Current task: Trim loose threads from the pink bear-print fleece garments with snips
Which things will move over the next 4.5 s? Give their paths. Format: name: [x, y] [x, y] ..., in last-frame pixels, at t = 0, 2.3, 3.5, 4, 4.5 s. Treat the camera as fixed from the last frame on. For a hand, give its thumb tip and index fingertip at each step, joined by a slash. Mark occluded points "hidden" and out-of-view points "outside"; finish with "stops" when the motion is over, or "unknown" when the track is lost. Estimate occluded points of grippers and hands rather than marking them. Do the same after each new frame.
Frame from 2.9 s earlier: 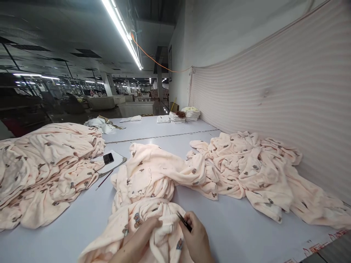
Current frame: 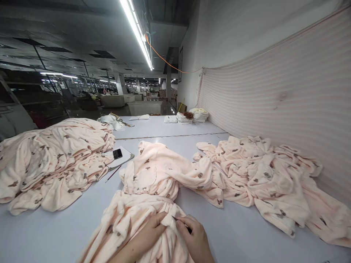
black thread snips: [184, 225] [205, 251] [219, 252] [200, 257] [193, 251]
pink bear-print fleece garment: [140, 228] [147, 231] [146, 234] [135, 234] [134, 234]
left hand: [169, 223]/[176, 221] [168, 202]/[171, 210] [175, 216]/[174, 217] outside [159, 232]/[165, 236]
right hand: [179, 221]/[174, 221] [202, 248]/[202, 251] [212, 251]/[209, 249] [194, 258]/[191, 249] [187, 247]/[186, 248]

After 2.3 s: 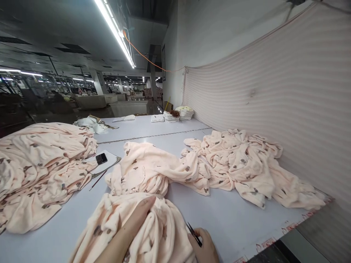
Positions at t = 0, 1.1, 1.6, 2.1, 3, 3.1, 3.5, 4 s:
black thread snips: [194, 235] [207, 233] [190, 240] [183, 237] [172, 252] [176, 236] [164, 238] [166, 238]
pink bear-print fleece garment: [137, 228] [137, 231] [126, 234] [125, 233] [120, 237] [121, 237] [117, 236] [118, 240]
left hand: [157, 197]/[161, 204] [164, 208]/[164, 210] outside/[175, 251] [150, 226]/[155, 228] [151, 242]/[150, 247] [153, 232]/[155, 232] [153, 222]/[160, 221] [155, 224]/[161, 217]
right hand: [191, 233]/[192, 235] [200, 233]/[198, 232] [184, 242]/[182, 235] [178, 235]/[177, 235] [170, 251]/[169, 247] [172, 239]/[171, 237] [164, 241]/[162, 232] [163, 237]/[160, 233]

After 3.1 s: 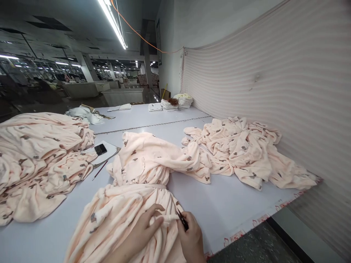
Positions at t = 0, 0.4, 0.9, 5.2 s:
black thread snips: [182, 219] [172, 221] [173, 222] [84, 247]
pink bear-print fleece garment: [130, 223] [126, 223] [128, 226] [66, 246]
left hand: [161, 217]/[163, 217] [161, 208]/[167, 207] [163, 210]/[168, 204] outside/[70, 258]
right hand: [179, 221]/[177, 220] [172, 224]/[169, 216] [171, 221]/[168, 217] [74, 248]/[76, 244]

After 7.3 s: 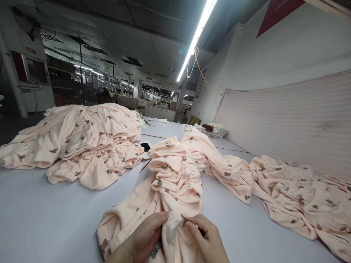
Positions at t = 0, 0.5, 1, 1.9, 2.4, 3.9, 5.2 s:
black thread snips: [197, 228] [198, 225] [197, 245] [191, 260] [194, 246] [197, 243] [198, 230]
pink bear-print fleece garment: [163, 218] [165, 222] [163, 227] [160, 236] [161, 232] [163, 226] [160, 237]
left hand: [172, 215]/[180, 218] [179, 228]/[186, 228] [158, 240]/[165, 242] [176, 224]/[172, 220] [177, 261]/[175, 255] [174, 225]/[184, 236] [138, 243]/[134, 237]
right hand: [188, 223]/[184, 223] [191, 224]/[191, 213] [192, 246]/[187, 239] [172, 261]/[177, 246] [186, 244]/[183, 241] [191, 239]/[189, 232] [194, 227]/[195, 235]

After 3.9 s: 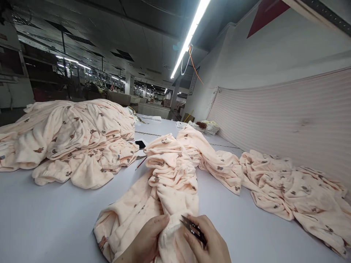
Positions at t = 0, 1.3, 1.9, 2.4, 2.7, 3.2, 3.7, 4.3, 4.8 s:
black thread snips: [194, 229] [194, 219] [174, 232] [186, 215] [181, 223] [177, 229] [167, 243] [202, 204] [176, 217]
pink bear-print fleece garment: [162, 218] [159, 228] [158, 223] [158, 221] [157, 219] [156, 220] [162, 224] [162, 216] [158, 208]
left hand: [173, 215]/[183, 224] [138, 235]/[134, 230] [150, 243]/[155, 233] [160, 219]/[169, 222] [160, 215]/[169, 215] [166, 213]/[178, 217] [156, 191]/[165, 192] [165, 222]/[171, 214] [152, 217]/[155, 216]
right hand: [188, 227]/[186, 221] [190, 216]/[191, 223] [167, 237]/[165, 226] [182, 217]/[181, 215] [178, 224]/[175, 218] [180, 228]/[178, 218] [161, 247]/[160, 240] [194, 203]/[193, 200] [170, 219]/[170, 211]

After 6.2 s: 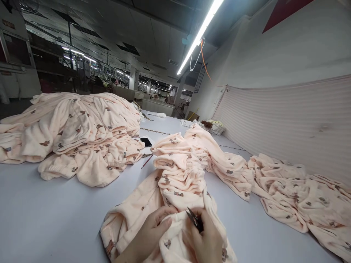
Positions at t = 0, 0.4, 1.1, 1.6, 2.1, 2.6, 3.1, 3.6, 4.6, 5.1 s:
black thread snips: [195, 219] [192, 222] [188, 231] [192, 236] [166, 230] [175, 228] [177, 223] [183, 220] [188, 227] [165, 257]
pink bear-print fleece garment: [169, 218] [169, 218] [170, 222] [169, 229] [169, 224] [168, 219] [169, 216] [167, 213] [170, 219] [174, 229]
left hand: [172, 220]/[177, 216] [168, 209]/[174, 209] [169, 218]/[175, 204] [177, 206]/[181, 204] [131, 224]/[128, 222] [143, 239]/[148, 240] [147, 234]/[155, 225] [158, 214]/[166, 218] [170, 211]/[181, 210] [171, 199]/[176, 199]
right hand: [193, 222]/[190, 219] [189, 222]/[185, 219] [185, 230]/[182, 226] [184, 229]/[181, 225] [163, 234]/[160, 236] [172, 230]/[170, 223] [179, 229]/[172, 222] [178, 223]/[175, 217] [187, 225]/[184, 216] outside

